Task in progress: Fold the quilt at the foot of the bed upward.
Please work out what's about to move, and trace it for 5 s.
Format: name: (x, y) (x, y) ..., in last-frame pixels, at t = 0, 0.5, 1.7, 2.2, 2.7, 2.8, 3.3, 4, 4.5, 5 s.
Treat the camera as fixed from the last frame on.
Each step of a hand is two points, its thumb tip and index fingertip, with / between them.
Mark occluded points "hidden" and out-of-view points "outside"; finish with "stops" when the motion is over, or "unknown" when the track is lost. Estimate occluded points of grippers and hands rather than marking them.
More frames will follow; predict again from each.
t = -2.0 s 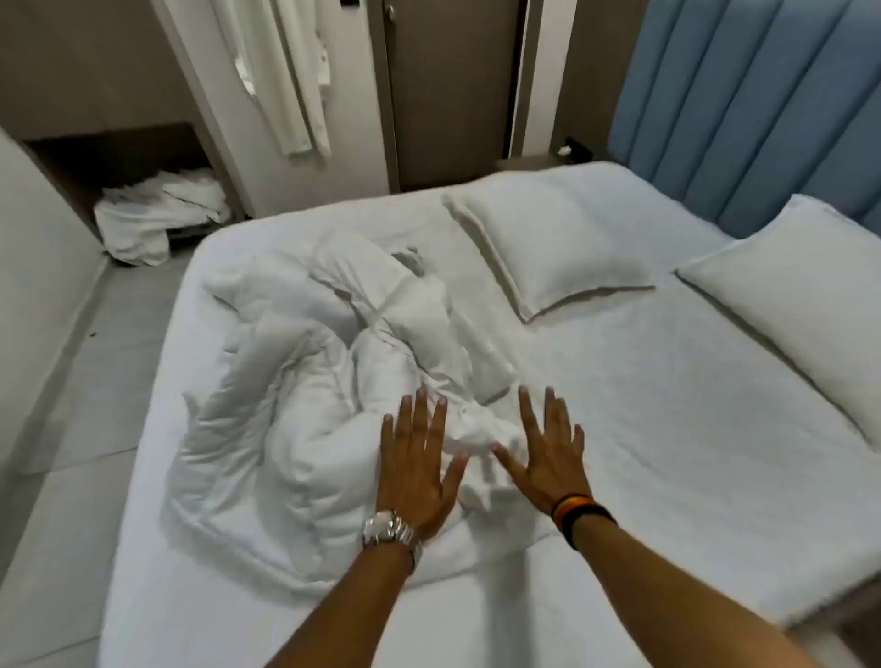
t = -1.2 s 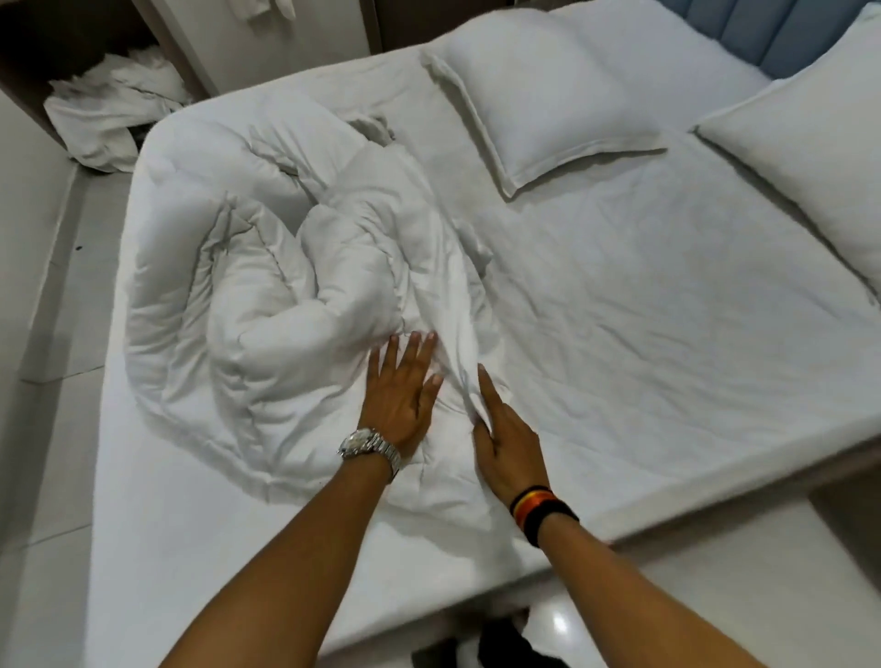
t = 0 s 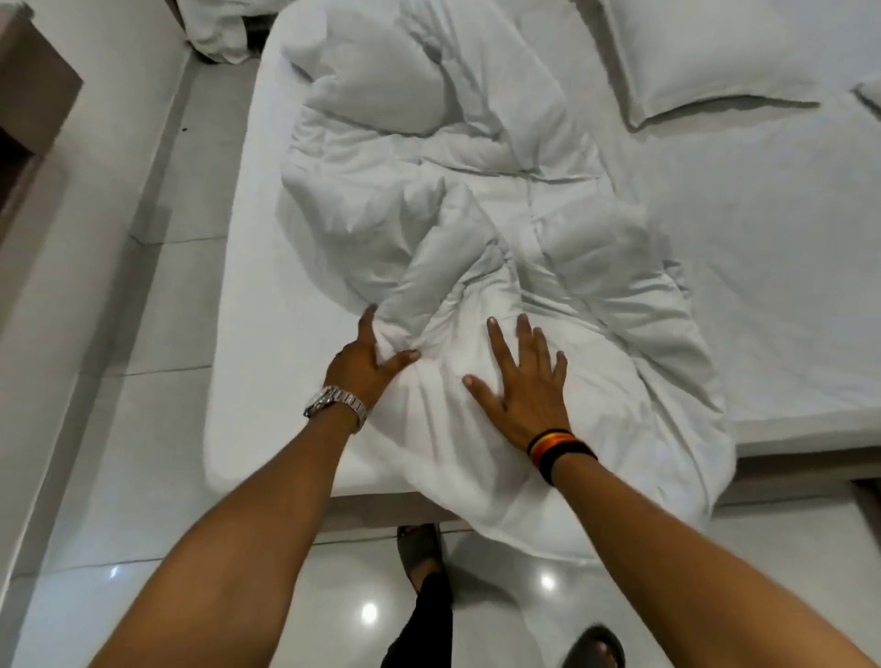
white quilt: (489, 269) (437, 295) (401, 242) (359, 189) (344, 178) (345, 176) (322, 66) (332, 30) outside outside
left hand: (418, 348)/(368, 305) (233, 557)/(203, 549) (202, 295)/(183, 307) (286, 166)/(256, 169) (247, 151)/(239, 150) (237, 140)/(225, 145) outside/(322, 18) outside outside outside
right hand: (469, 375)/(496, 321) (392, 457)/(403, 406) (292, 347)/(332, 318) (293, 260)/(331, 243) (266, 244)/(305, 233) (270, 218)/(315, 228) outside (300, 3)/outside outside outside

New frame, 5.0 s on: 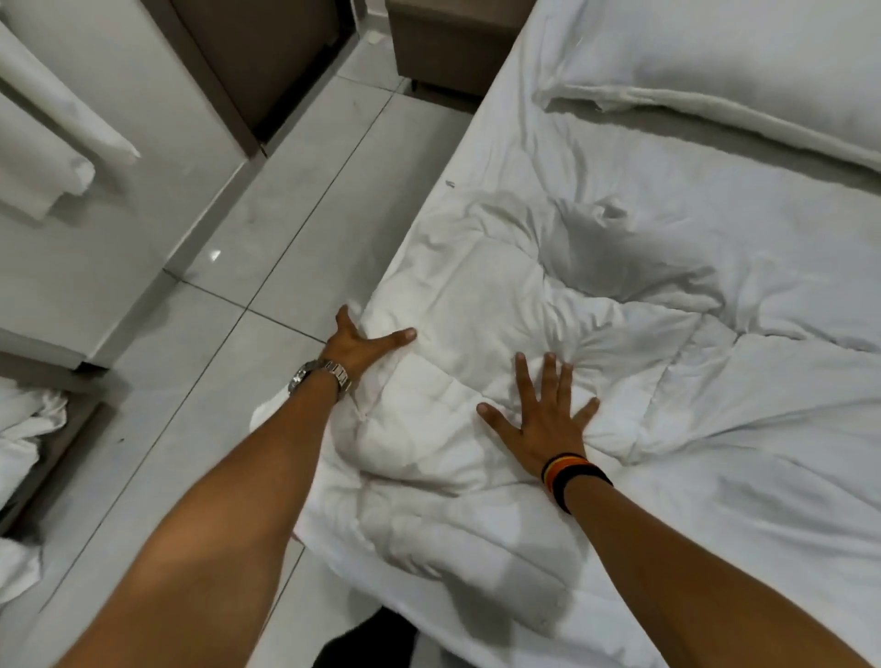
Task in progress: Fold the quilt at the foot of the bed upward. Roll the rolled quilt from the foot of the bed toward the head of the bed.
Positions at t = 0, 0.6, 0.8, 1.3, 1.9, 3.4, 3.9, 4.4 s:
white quilt: (626, 434) (516, 378) (538, 403) (549, 297) (550, 282) (470, 324) (466, 322) (435, 299)
left hand: (414, 329)/(347, 304) (352, 237)/(309, 196) (339, 262)/(295, 226) (483, 194)/(495, 146) (471, 142)/(491, 109) (283, 375)/(335, 385) (409, 183)/(428, 145) (425, 189)/(439, 177)
right hand: (485, 405)/(524, 355) (394, 326)/(446, 290) (385, 343)/(433, 320) (446, 246)/(496, 250) (406, 215)/(452, 224) (211, 406)/(225, 424) (281, 411)/(256, 500) (290, 393)/(285, 422)

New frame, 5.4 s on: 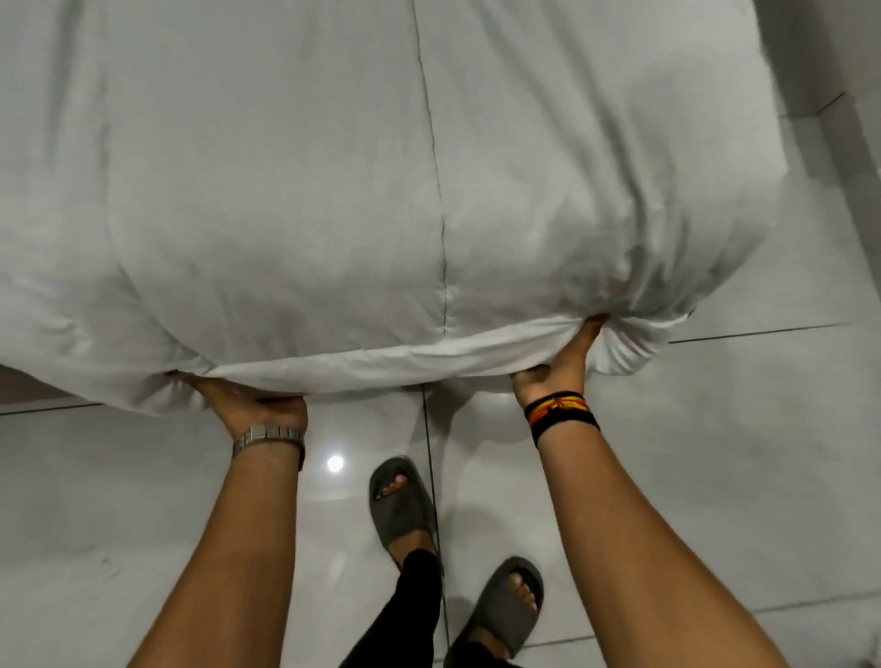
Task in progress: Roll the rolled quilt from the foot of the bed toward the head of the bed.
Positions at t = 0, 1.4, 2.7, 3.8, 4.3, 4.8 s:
white quilt: (399, 193) hidden outside outside outside hidden
right hand: (593, 298)/(549, 302) outside outside outside outside outside

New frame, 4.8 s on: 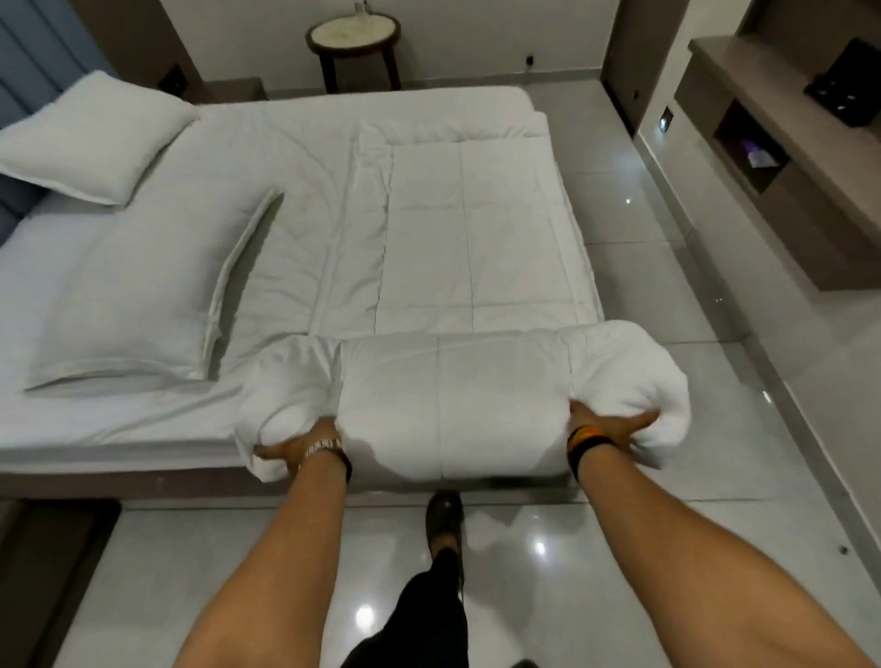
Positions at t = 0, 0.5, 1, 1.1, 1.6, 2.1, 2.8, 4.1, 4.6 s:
white quilt: (461, 372) (453, 238) (442, 230) (442, 228) (461, 309) (456, 291) (444, 230) (460, 303) (451, 293)
left hand: (266, 422)/(285, 460) (359, 296)/(318, 329) (377, 263)/(327, 278) (377, 260)/(325, 269) (358, 343)/(293, 351) (313, 268)/(246, 278) (386, 241)/(339, 295) (437, 282)/(405, 267) (433, 262)/(405, 247)
right hand: (573, 390)/(653, 409) (542, 298)/(593, 309) (508, 248)/(569, 257) (513, 254)/(570, 256) (542, 337)/(612, 338) (572, 239)/(628, 239) (503, 245)/(562, 269) (481, 286)/(483, 258) (468, 257)/(476, 232)

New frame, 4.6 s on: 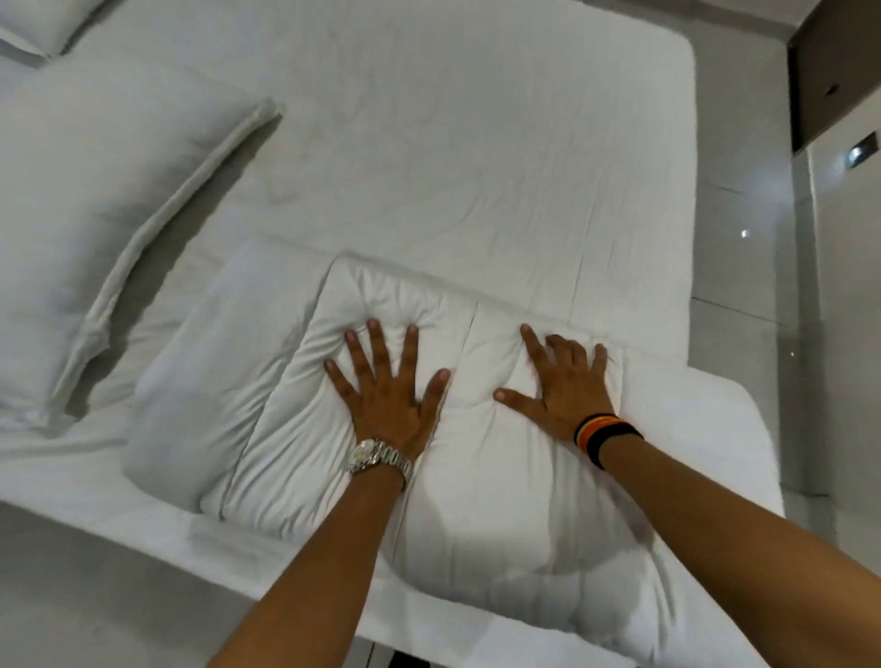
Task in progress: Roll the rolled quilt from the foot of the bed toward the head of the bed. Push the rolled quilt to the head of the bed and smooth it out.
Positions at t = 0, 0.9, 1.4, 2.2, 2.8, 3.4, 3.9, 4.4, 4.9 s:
white quilt: (447, 448) (465, 467) (286, 477) outside outside outside stops
white pillow: (96, 220) (96, 220) (96, 220) (96, 220) (96, 220) (96, 220) (96, 220) (37, 219) outside
left hand: (438, 375)/(404, 329) (442, 541)/(345, 592) outside outside outside outside outside outside outside
right hand: (500, 389)/(531, 329) (494, 377)/(493, 304) (247, 345)/(262, 265) outside outside outside outside outside/(15, 156) outside

